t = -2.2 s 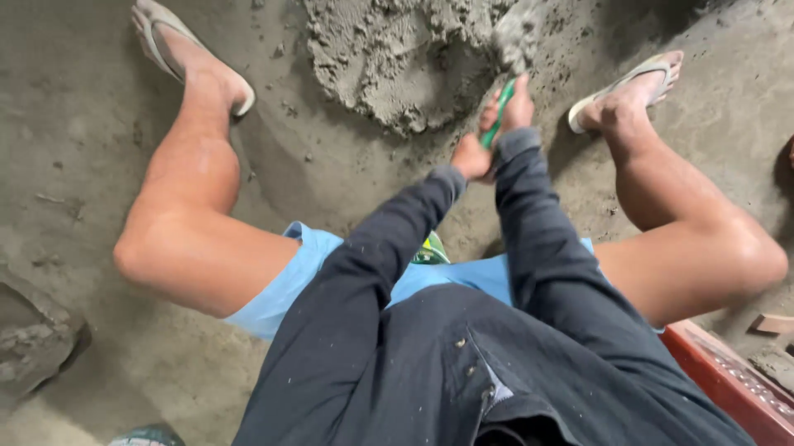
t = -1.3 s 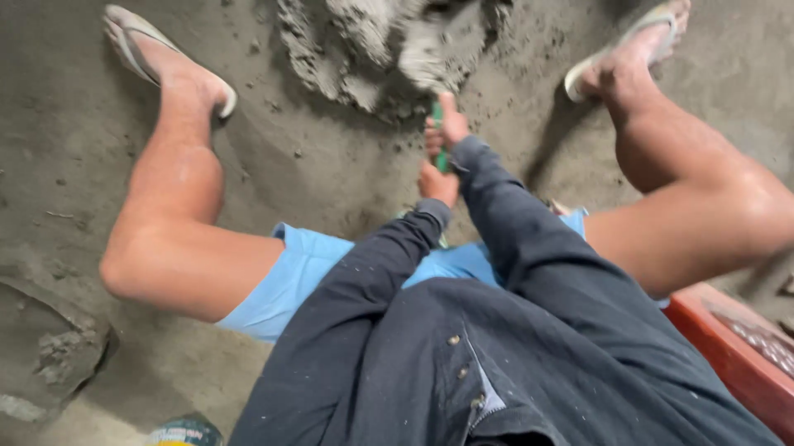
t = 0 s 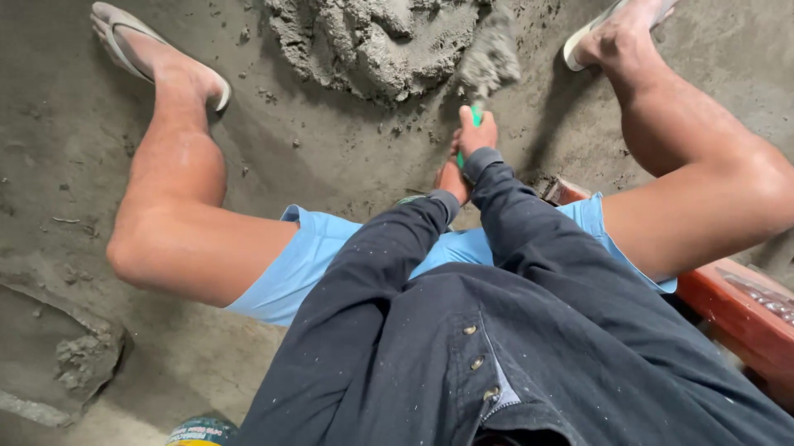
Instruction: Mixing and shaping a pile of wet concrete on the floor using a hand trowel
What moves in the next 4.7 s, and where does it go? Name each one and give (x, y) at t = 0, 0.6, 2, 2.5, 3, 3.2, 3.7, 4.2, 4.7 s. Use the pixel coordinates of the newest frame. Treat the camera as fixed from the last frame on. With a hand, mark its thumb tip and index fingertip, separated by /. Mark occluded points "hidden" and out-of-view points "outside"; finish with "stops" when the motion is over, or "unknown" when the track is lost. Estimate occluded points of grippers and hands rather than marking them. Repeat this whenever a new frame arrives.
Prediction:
green-handled hand trowel: (481, 84) (433, 27) (479, 29) outside outside outside (458, 147) (419, 37) (534, 27)
left hand: (473, 182)/(461, 167) (498, 155)/(473, 126) (307, 173)/(288, 126) (324, 184)/(318, 136) (336, 187)/(331, 143) (334, 191)/(326, 145) (258, 185)/(238, 135) (255, 182)/(244, 132) (258, 183)/(242, 130)
right hand: (462, 107)/(467, 120) (423, 67)/(433, 66) (488, 99)/(490, 81) (486, 34)/(491, 16) (510, 15)/(508, 5) (507, 21)/(514, 10) (438, 175)/(443, 184) (441, 101)/(437, 85) (517, 68)/(511, 73)

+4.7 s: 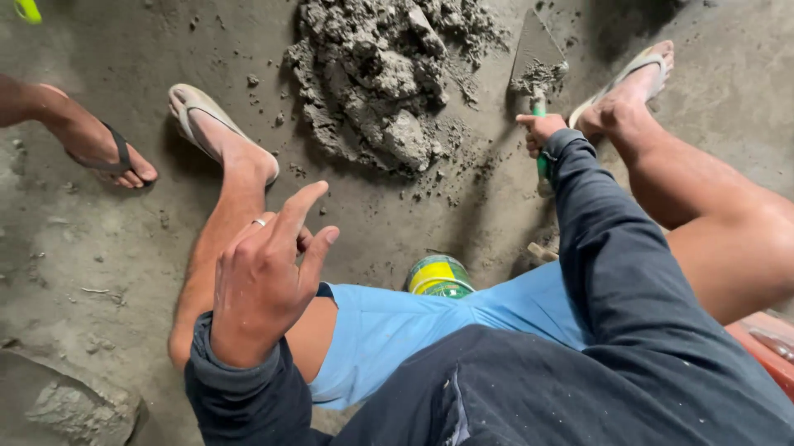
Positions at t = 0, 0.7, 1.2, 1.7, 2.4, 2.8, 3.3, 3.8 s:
green-handled hand trowel: (537, 82) (417, 75) outside (347, 3) (411, 108) (331, 169) (421, 104) (393, 166)
left hand: (329, 227)/(318, 183) (312, 215)/(304, 169) (208, 213)/(183, 178) (193, 177)/(168, 158) (166, 245)/(154, 225) (146, 269)/(131, 246) (155, 282)/(140, 261) (167, 270)/(153, 250)
right hand: (524, 116)/(519, 120) (464, 118)/(462, 120) (494, 17)/(516, 9) outside (440, 162)/(451, 155) (349, 202)/(365, 206) (412, 135)/(437, 140) (421, 186)/(431, 178)

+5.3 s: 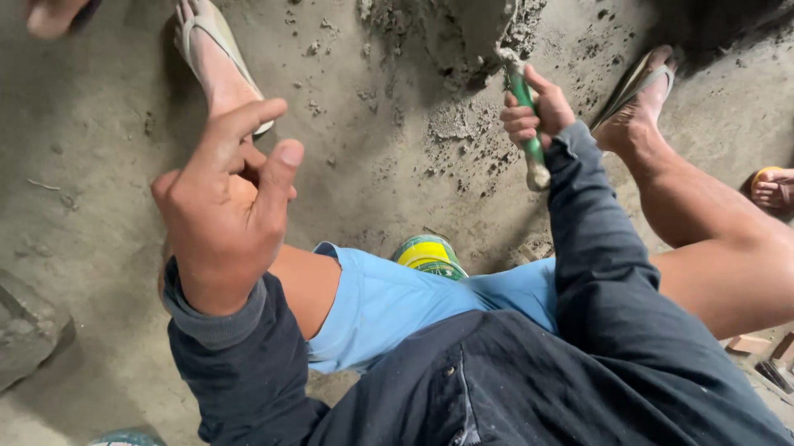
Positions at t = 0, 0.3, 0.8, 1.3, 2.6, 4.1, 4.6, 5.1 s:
green-handled hand trowel: (512, 67) (502, 45) (564, 47) (516, 48) (567, 16) (657, 53) outside (481, 5)
left hand: (294, 139)/(278, 104) (334, 160)/(323, 126) (352, 171)/(351, 143) (356, 164)/(356, 134) (337, 144)/(335, 117) (379, 139)/(376, 101) (390, 107)/(389, 66) (382, 133)/(378, 88)
right hand: (523, 71)/(520, 101) (513, 72)/(521, 95) (560, 63)/(558, 95) (537, 78)/(545, 111) (576, 25)/(586, 74) (668, 80)/(664, 90) outside (517, 39)/(518, 39)

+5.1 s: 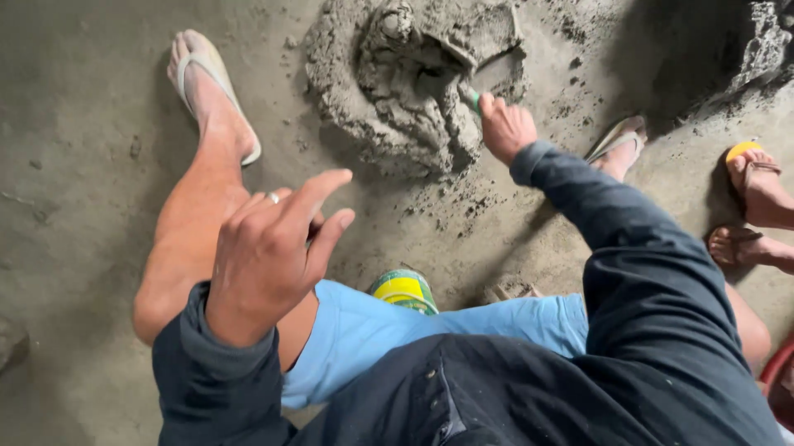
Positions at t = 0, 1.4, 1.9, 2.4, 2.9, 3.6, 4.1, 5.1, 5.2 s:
green-handled hand trowel: (459, 72) (511, 121) (558, 124) (589, 67) (426, 95) (544, 125) (471, 123) (497, 134) (532, 152)
left hand: (347, 212)/(346, 173) (316, 228)/(309, 190) (332, 233)/(331, 198) (332, 205)/(333, 169) (357, 211)/(360, 178) (329, 216)/(334, 183) (346, 219)/(351, 189) (337, 227)/(341, 195) (340, 233)/(344, 199)
right hand: (491, 105)/(493, 104) (531, 137)/(556, 162) (569, 149)/(577, 165) (593, 96)/(587, 101) (448, 142)/(464, 139) (550, 145)/(539, 169) (471, 161)/(483, 162) (493, 192)/(499, 177) (510, 200)/(514, 198)

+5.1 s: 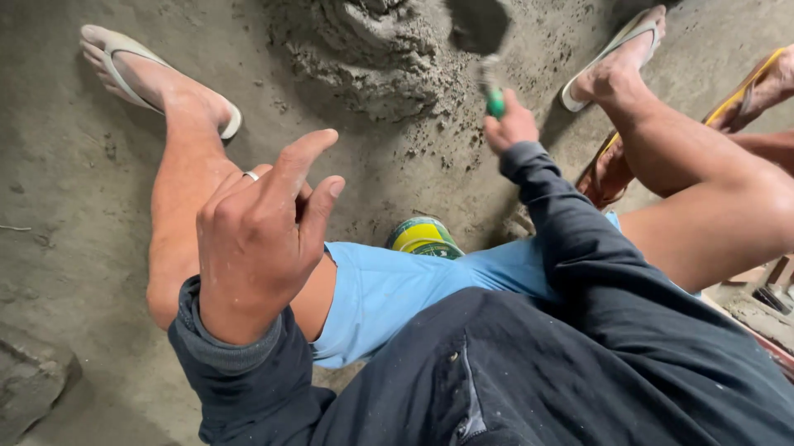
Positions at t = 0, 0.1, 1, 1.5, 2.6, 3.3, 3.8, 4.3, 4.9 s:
green-handled hand trowel: (484, 52) (526, 66) (481, 39) (458, 132) (397, 130) (390, 118) (366, 50) (338, 155) (358, 12)
left hand: (331, 174)/(327, 137) (336, 180)/(332, 141) (332, 163)/(321, 112) (349, 154)/(333, 100) (319, 183)/(301, 133) (299, 191)/(282, 146) (292, 191)/(272, 144) (255, 204)/(234, 158) (251, 201)/(231, 155)
right hand: (492, 119)/(495, 102) (510, 124)/(515, 122) (518, 94)/(522, 86) (498, 152)/(510, 153) (424, 161)/(438, 160) (425, 173)/(432, 175) (360, 80)/(381, 83) (362, 190)/(375, 191) (353, 11)/(368, 34)

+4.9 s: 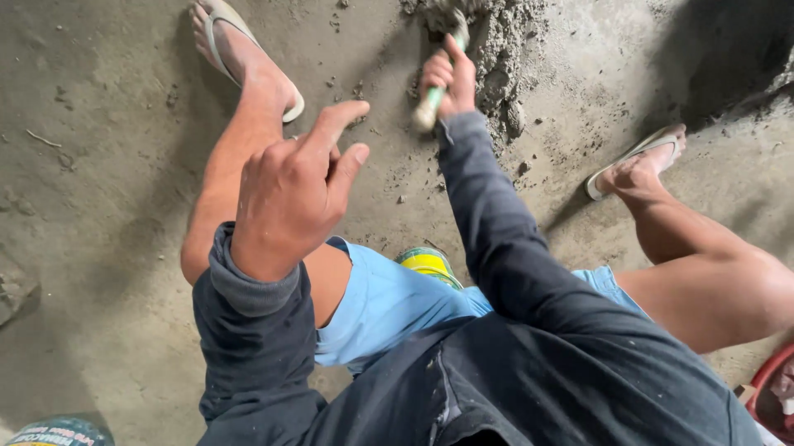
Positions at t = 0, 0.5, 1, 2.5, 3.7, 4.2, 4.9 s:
green-handled hand trowel: (449, 45) (378, 210) (435, 94) (442, 144) (479, 132) (564, 134) (530, 135)
left hand: (359, 151)/(359, 107) (355, 146)/(354, 107) (357, 152)/(355, 112) (343, 130)/(326, 175) (396, 127)/(407, 96) (410, 129)/(427, 94) (443, 124)/(456, 92)
right hand: (444, 42)/(451, 64) (409, 240)/(423, 240) (420, 117)/(420, 121) (461, 188)/(473, 193) (513, 154)/(522, 152) (545, 138)/(567, 145) (576, 151)/(586, 162)

